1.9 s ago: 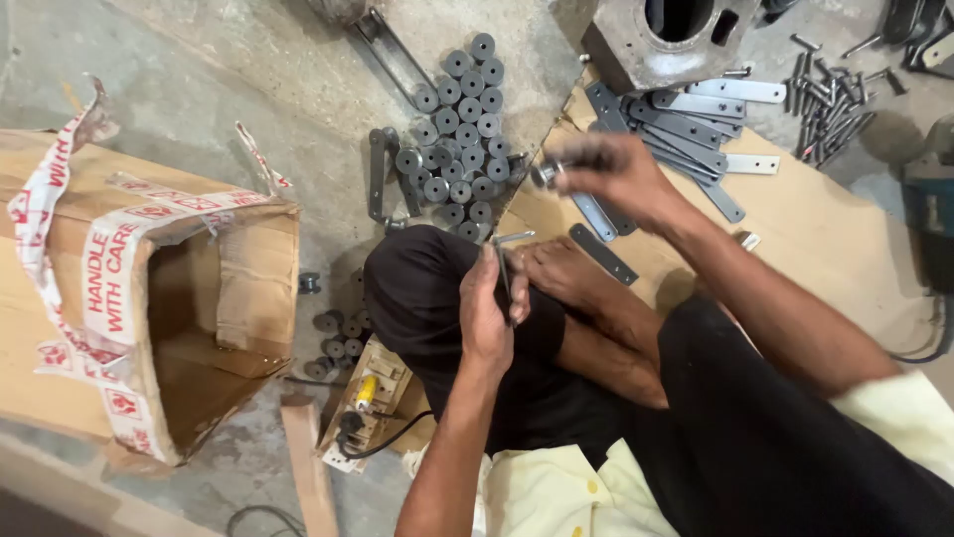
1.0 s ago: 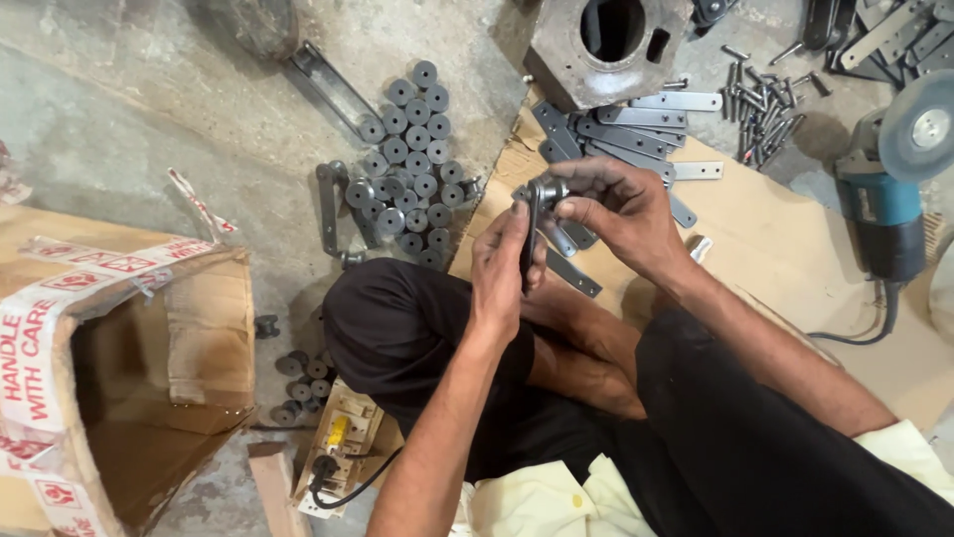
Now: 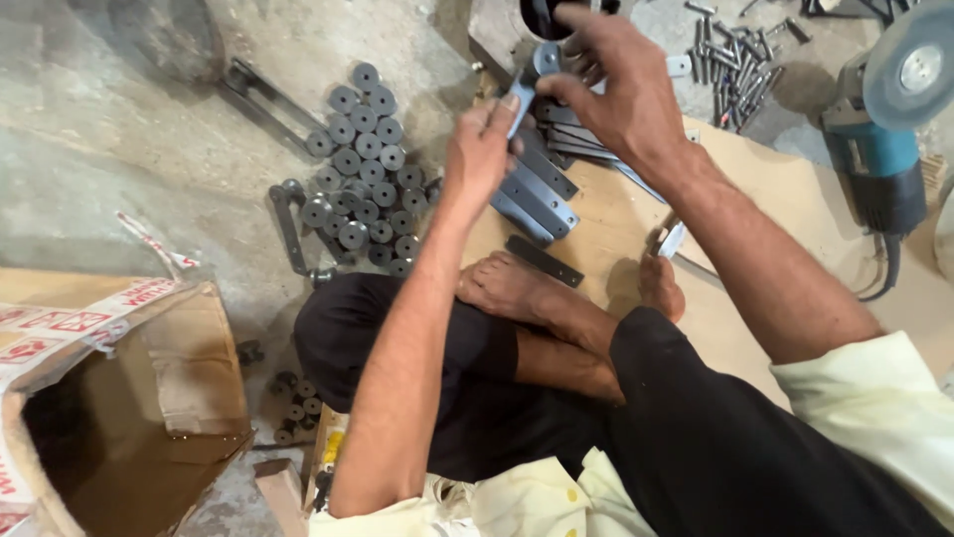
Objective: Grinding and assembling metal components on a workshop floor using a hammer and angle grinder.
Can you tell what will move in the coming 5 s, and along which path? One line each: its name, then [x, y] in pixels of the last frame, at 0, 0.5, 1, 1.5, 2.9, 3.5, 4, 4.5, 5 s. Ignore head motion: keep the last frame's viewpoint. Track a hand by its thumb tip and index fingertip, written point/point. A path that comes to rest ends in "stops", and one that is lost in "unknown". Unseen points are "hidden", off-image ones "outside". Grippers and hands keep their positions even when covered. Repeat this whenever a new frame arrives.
flat steel link plate with pin: [517, 104] [520, 86] [520, 84] [520, 86] [519, 95] [509, 101] hidden hidden hidden
flat steel plate with holes: [540, 198] [531, 197] [612, 174] [595, 92] [548, 104] [527, 85] stops
wooden-handled hammer: [713, 273] [713, 273] [713, 273] [713, 273] [713, 273] [713, 273] [713, 273] [717, 207] [647, 48]
left hand: [511, 100]/[526, 125] [508, 93]/[516, 123] [514, 93]/[523, 124] [518, 97]/[532, 122] [517, 96]/[530, 116] [527, 106]/[531, 138] [529, 109]/[522, 152] stops
right hand: [550, 83]/[563, 16] [557, 231]/[556, 198] [617, 160]/[617, 147] [617, 60]/[580, 74] [544, 84]/[548, 104] [531, 71]/[537, 107] [667, 189]/[691, 151] [718, 223]/[717, 225] [637, 119]/[654, 96]

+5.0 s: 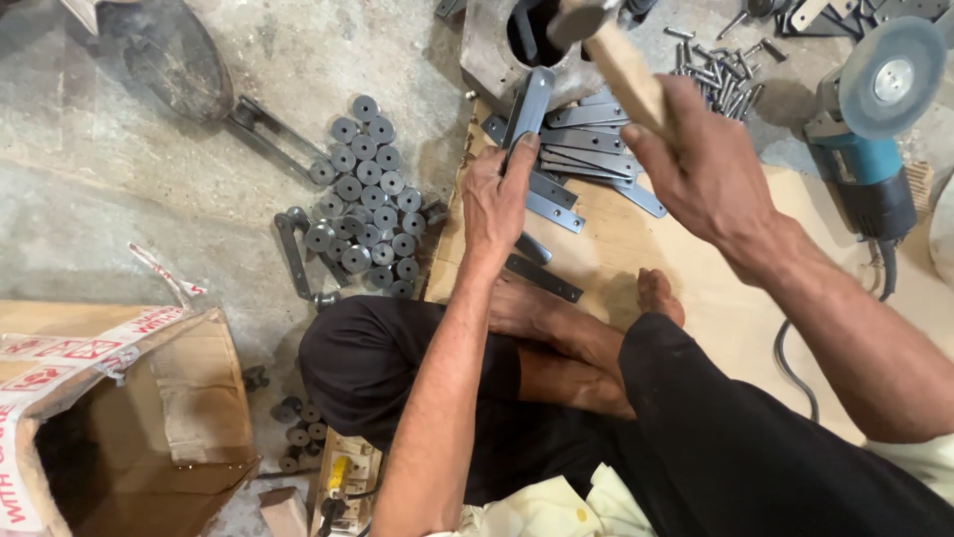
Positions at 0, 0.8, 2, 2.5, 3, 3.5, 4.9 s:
wooden-handled hammer: [634, 87] [648, 105] [684, 277] stops
teal angle grinder: [866, 146] [866, 146] [866, 162] [842, 168] [721, 197] [710, 184] [675, 131]
left hand: [529, 140]/[523, 179] [526, 139]/[523, 176] [511, 140]/[523, 160] [511, 142]/[525, 163] [503, 129]/[512, 145] [492, 131]/[506, 144] [500, 123]/[501, 143]
right hand: [631, 145]/[646, 123] [635, 130]/[661, 113] [821, 214]/[831, 210] [885, 160]/[795, 159] [742, 208]/[691, 204] [742, 184]/[696, 190] [648, 179]/[710, 109]

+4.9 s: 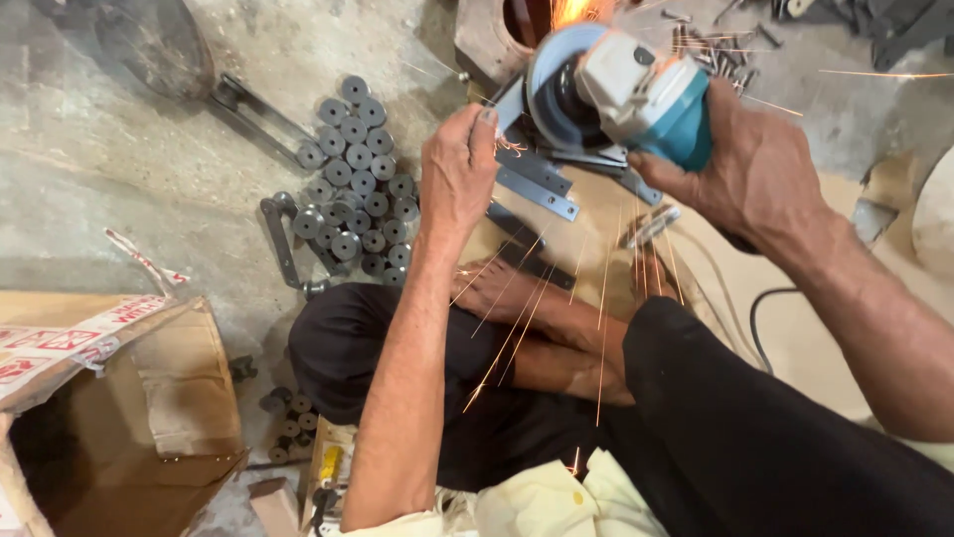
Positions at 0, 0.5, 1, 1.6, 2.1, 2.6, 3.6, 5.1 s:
teal angle grinder: [663, 119] [666, 115] [665, 108] [652, 122] [680, 110] [659, 117] [768, 143] [830, 121]
right hand: [636, 169]/[698, 97] [640, 158]/[701, 97] [639, 157]/[699, 96] [631, 165]/[696, 112] [653, 151]/[723, 109] [641, 158]/[708, 112] [796, 128]/[753, 134] [680, 320]/[700, 276]

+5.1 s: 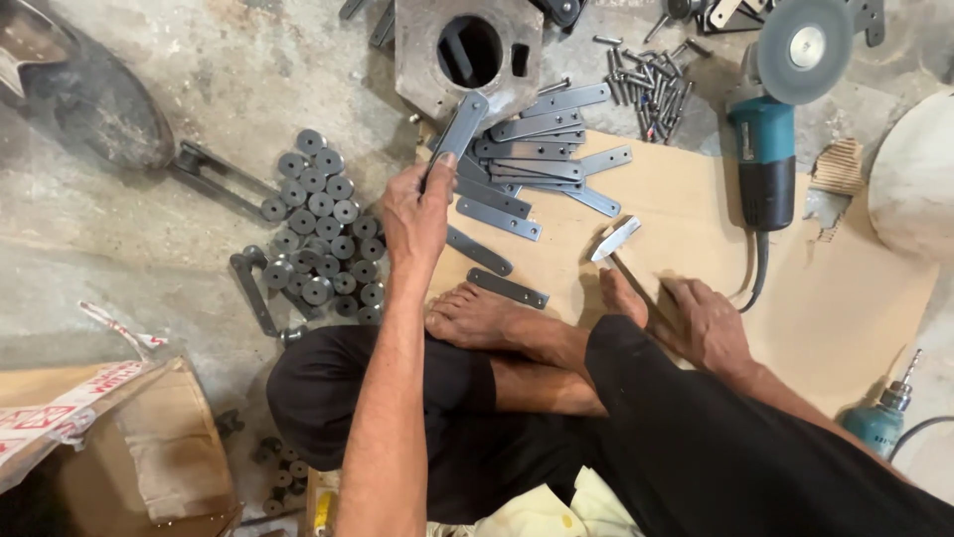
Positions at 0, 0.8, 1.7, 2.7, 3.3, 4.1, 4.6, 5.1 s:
wooden-handled hammer: [647, 295] [580, 142] [584, 124] [552, 158] [614, 168] [552, 163] [595, 133] [662, 238]
left hand: [445, 155]/[452, 184] [454, 156]/[450, 186] [446, 153]/[447, 192] [445, 153]/[444, 201] [447, 158]/[435, 186] [449, 152]/[441, 188] [448, 153]/[442, 189] [448, 175]/[457, 212]
right hand: [654, 324]/[667, 280] [603, 182]/[610, 166] [597, 181]/[626, 171] [586, 190]/[601, 178] [602, 194]/[618, 168] [590, 195]/[607, 189] [591, 188]/[601, 182] [668, 260]/[694, 242]

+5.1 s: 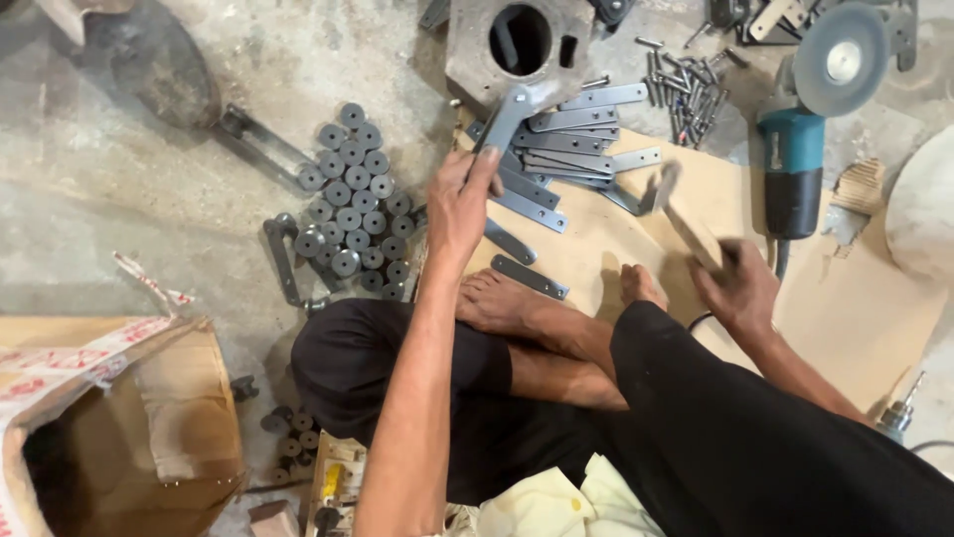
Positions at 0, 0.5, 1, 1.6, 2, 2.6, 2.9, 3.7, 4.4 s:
flat steel link plate with pin: hidden [553, 209] [555, 232] hidden hidden hidden hidden hidden hidden
grooved steel roller: hidden [583, 165] [576, 183] hidden hidden hidden hidden hidden hidden
flat steel plate with holes: [501, 130] [576, 216] [579, 227] hidden hidden hidden hidden hidden hidden
wooden-handled hammer: [692, 239] [714, 271] stops
flat steel plate with holes: [529, 210] [529, 210] [529, 210] [529, 210] [529, 196] [553, 148] [542, 187] [519, 127] [517, 116]
steel rivet pin: hidden hidden hidden hidden hidden hidden hidden [669, 79] [527, 63]
left hand: [493, 155]/[495, 194] [530, 223]/[541, 268] [543, 238]/[565, 272] [479, 237]/[488, 235] [446, 231]/[453, 228] [518, 214]/[517, 207] [543, 193]/[553, 190] [504, 116]/[534, 142] [516, 116]/[529, 143]
right hand: [692, 263]/[719, 247] [617, 193]/[615, 144] [571, 182]/[553, 183] [614, 107]/[613, 108] [554, 222]/[561, 196] [569, 182]/[575, 168] [592, 185]/[586, 184] [678, 84]/[676, 46] [538, 68]/[538, 56]

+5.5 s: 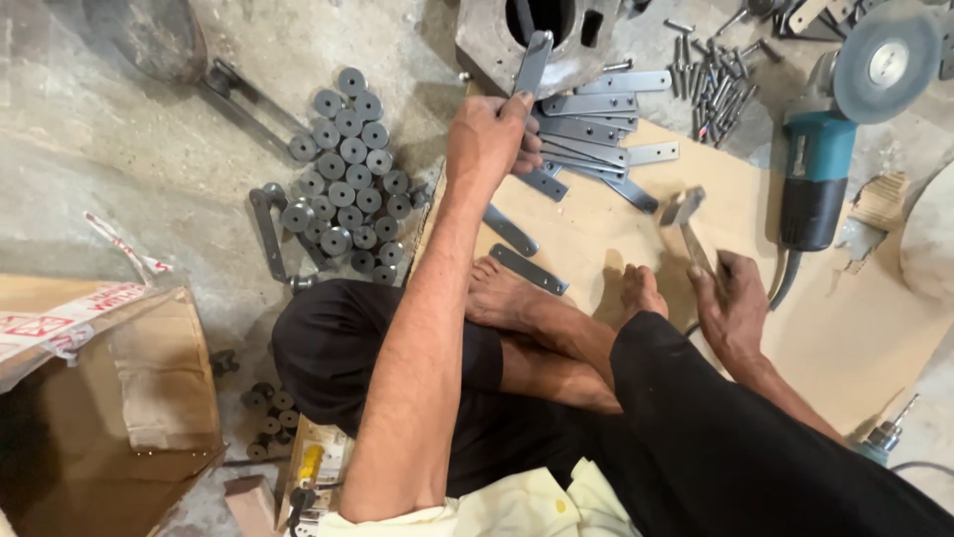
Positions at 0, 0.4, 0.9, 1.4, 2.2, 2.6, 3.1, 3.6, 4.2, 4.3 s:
wooden-handled hammer: [699, 257] [715, 128] [623, 84] [661, 72] [678, 269] [711, 330] stops
flat steel plate with holes: [528, 82] [531, 74] [531, 74] [536, 64] [560, 187] [401, 274] [432, 299] [482, 252] [513, 228] [515, 224]
steel rivet pin: [543, 39] [546, 31] [549, 27] [551, 23] [579, 153] [386, 242] [441, 248] [505, 217] [530, 189] [536, 183]
grooved steel roller: [419, 194] [419, 194] [419, 194] [419, 194] [419, 194] [419, 194] [499, 204] [533, 215] [532, 192] [538, 187]
left hand: [526, 86]/[532, 123] [528, 88]/[534, 123] [525, 85]/[534, 121] [526, 82]/[534, 119] [555, 208]/[572, 212] [410, 277]/[421, 269] [406, 270]/[446, 290] [464, 229]/[493, 265] [495, 209]/[530, 243] [497, 207]/[533, 236]
right hand: [697, 272]/[720, 257] [663, 136]/[687, 101] [630, 91]/[636, 86] [636, 97]/[660, 95] [679, 268]/[699, 243] [454, 217]/[449, 161] [512, 219]/[494, 189] [554, 212]/[530, 192] [553, 199]/[544, 166] [550, 207]/[549, 163]

